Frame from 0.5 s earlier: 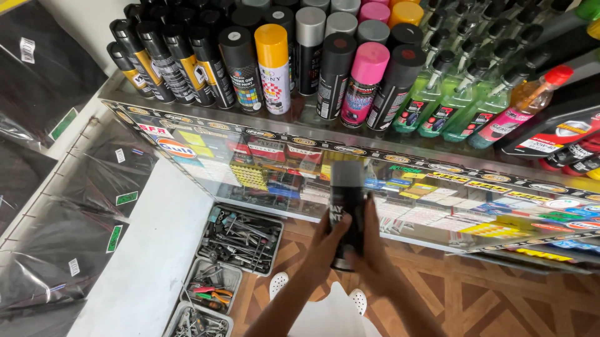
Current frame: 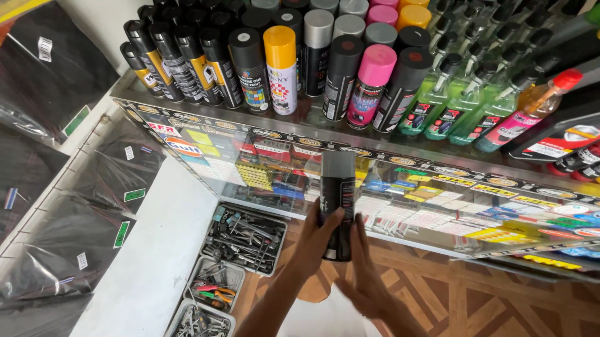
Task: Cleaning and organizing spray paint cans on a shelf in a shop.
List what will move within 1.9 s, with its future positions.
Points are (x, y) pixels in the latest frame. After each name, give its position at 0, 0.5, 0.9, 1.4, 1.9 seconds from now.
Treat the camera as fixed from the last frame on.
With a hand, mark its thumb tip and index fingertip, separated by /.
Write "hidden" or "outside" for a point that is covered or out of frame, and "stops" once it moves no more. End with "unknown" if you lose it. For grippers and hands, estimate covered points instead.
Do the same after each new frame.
black spray paint can with grey cap: (337, 205) (334, 198) (350, 198) (359, 198) (365, 204)
left hand: (337, 213)/(339, 199) (333, 203)/(341, 191) (341, 199)/(351, 185) (352, 202)/(359, 184) (362, 205)/(366, 189)
right hand: (336, 269)/(354, 223) (336, 272)/(351, 222) (342, 235)/(358, 183) (355, 223)/(379, 167) (364, 231)/(389, 179)

